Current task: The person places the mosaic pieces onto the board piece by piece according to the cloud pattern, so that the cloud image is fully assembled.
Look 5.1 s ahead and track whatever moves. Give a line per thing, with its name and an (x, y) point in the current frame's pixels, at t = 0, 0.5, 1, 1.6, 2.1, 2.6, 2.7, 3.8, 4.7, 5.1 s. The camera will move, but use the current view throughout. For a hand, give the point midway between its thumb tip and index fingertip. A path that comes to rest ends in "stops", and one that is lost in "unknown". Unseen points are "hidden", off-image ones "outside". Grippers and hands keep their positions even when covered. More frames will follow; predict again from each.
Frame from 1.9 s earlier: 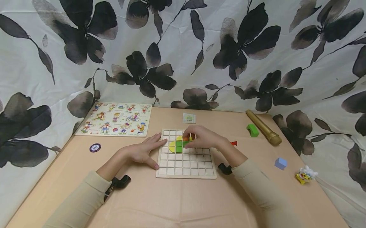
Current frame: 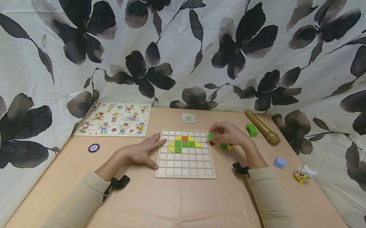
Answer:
green square tile: (210, 136) (198, 137) (187, 145) (185, 149) stops
green square tile: (224, 146) (224, 146) (224, 146) (224, 146) (224, 146) (224, 146) (224, 146) (222, 142) (201, 139) (194, 145)
right hand: (211, 136) (198, 138) (187, 147) (185, 152) (187, 147) (206, 135) (209, 135) (221, 142) (202, 140) (196, 147)

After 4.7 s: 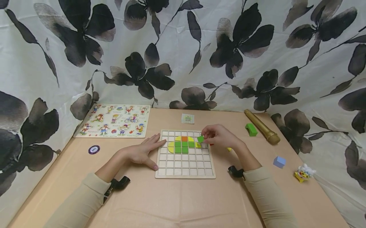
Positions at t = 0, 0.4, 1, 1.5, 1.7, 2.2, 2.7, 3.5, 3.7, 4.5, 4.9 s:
green square tile: (200, 139) (193, 145) (192, 150) stops
yellow quarter-circle tile: (229, 149) (229, 149) (229, 149) (229, 149) (229, 149) (228, 147) (225, 146) (207, 140) (200, 145) (198, 151) (198, 150)
right hand: (202, 140) (195, 147) (192, 152) (205, 139) (216, 137) (228, 149) (225, 149) (207, 141) (201, 145) (198, 152) (204, 138)

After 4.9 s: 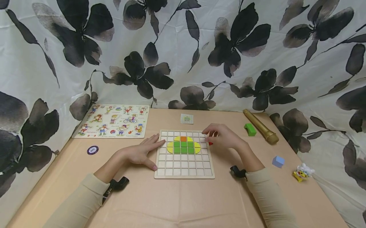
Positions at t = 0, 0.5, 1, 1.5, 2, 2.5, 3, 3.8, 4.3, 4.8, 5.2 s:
red triangle tile: (229, 144) (229, 144) (229, 143) (224, 135) (194, 139) (179, 154) (176, 158) stops
right hand: (203, 138) (225, 137) (227, 144) (222, 137) (193, 143) (174, 160) (175, 161) (213, 133) (212, 143) (209, 144) (208, 146)

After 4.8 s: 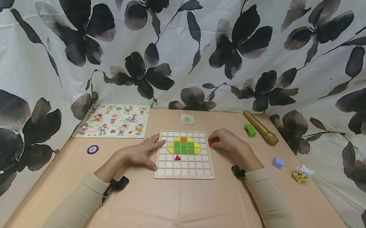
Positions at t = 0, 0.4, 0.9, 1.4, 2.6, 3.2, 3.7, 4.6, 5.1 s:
red triangle tile: (210, 144) (209, 144) (211, 143) (195, 143) (182, 155) stops
right hand: (209, 145) (208, 146) (209, 144) (194, 145) (180, 159) (182, 158) (183, 159) (227, 133) (231, 144)

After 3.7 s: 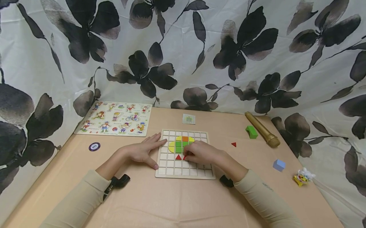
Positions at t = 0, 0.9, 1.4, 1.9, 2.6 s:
red triangle tile: (234, 144) (234, 144) (233, 144) (229, 140) (200, 148)
right hand: (184, 160) (229, 135) (232, 146) (229, 142) (194, 155)

